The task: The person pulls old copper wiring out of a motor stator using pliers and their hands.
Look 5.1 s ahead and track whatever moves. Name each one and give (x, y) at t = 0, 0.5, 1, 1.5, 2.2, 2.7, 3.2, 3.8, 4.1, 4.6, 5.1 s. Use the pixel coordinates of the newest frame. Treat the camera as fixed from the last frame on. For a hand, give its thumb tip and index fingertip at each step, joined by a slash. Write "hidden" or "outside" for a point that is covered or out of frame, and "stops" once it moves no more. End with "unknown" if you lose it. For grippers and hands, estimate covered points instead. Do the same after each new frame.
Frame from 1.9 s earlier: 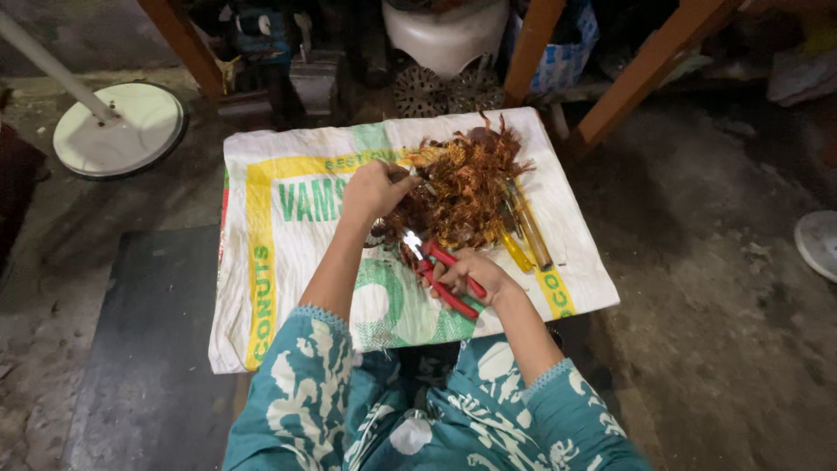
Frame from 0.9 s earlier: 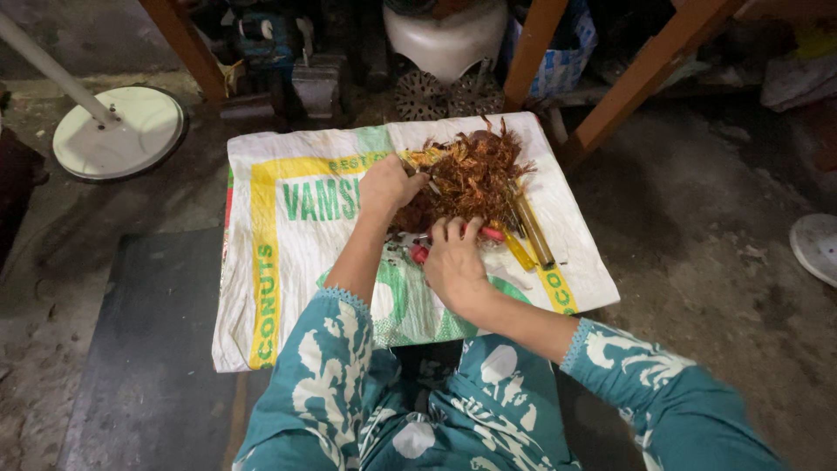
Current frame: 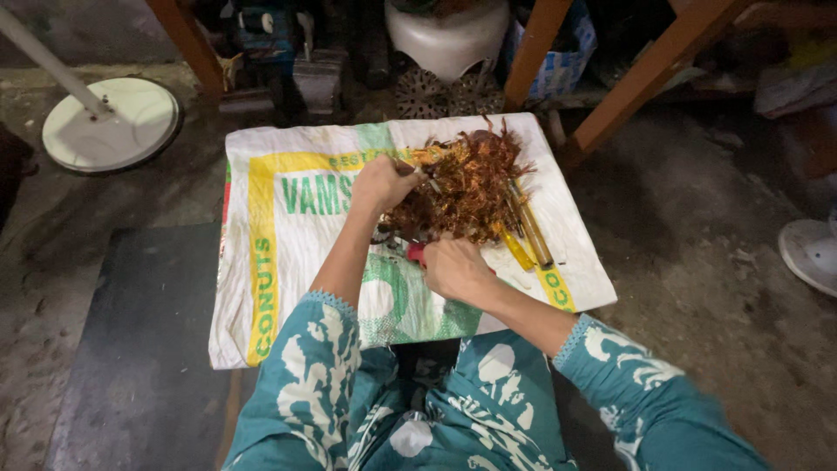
red-handled cutting pliers: (424, 253) (436, 263) (433, 256) (443, 249) (445, 243) (443, 242) (437, 240) (437, 249) (436, 249) (447, 242) (438, 247)
ring-shaped motor stator: (392, 209) (381, 207) (387, 205) (397, 208) (397, 204) (399, 207) (400, 207) (392, 207) (374, 205) (371, 219) (371, 221)
left hand: (423, 177)/(407, 174) (397, 170)/(387, 169) (412, 167)/(396, 168) (416, 167)/(391, 169) (415, 168)/(391, 168) (416, 168)/(388, 166) (415, 167)/(391, 165) (415, 168)/(395, 170) (397, 166)/(389, 165) (345, 178)/(353, 182) (338, 193)/(346, 190)
right hand: (436, 272)/(442, 266) (443, 282)/(428, 273) (437, 281)/(433, 277) (447, 277)/(450, 264) (457, 271)/(459, 259) (444, 261)/(448, 234) (438, 264)/(444, 239) (453, 267)/(456, 259) (455, 268)/(453, 266) (458, 268)/(451, 261) (453, 275)/(447, 264)

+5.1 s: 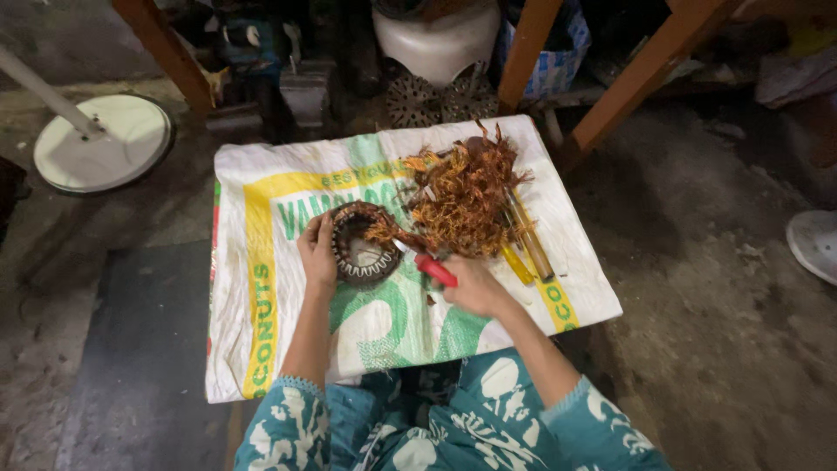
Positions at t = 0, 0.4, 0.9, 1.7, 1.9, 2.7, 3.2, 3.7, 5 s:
red-handled cutting pliers: (433, 268) (438, 277) (427, 270) (420, 275) (425, 283) (417, 283) stops
left hand: (327, 217)/(336, 212) (330, 220)/(338, 215) (329, 220)/(336, 215) (338, 217)/(344, 214) (356, 223)/(352, 214) (350, 223)/(350, 215) (325, 221)/(348, 217) (315, 221)/(348, 214) (330, 223)/(347, 219)
right hand: (449, 298)/(443, 285) (450, 307)/(453, 288) (432, 301)/(437, 279) (440, 304)/(439, 298) (437, 308)/(437, 297) (433, 309)/(408, 297) (433, 308)/(410, 296) (426, 289)/(408, 291) (423, 296)/(407, 296)

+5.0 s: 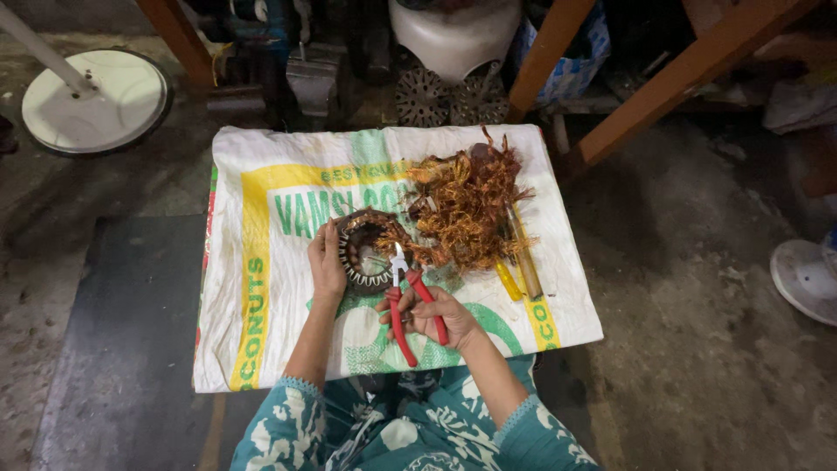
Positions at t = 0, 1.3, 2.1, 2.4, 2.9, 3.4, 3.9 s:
red-handled cutting pliers: (408, 296) (425, 304) stops
right hand: (416, 309)/(401, 307) (422, 266)/(430, 253) (400, 254)/(410, 245) (407, 258)/(415, 258) (408, 255)/(416, 237) (406, 241)/(414, 234) (443, 225)/(438, 230)

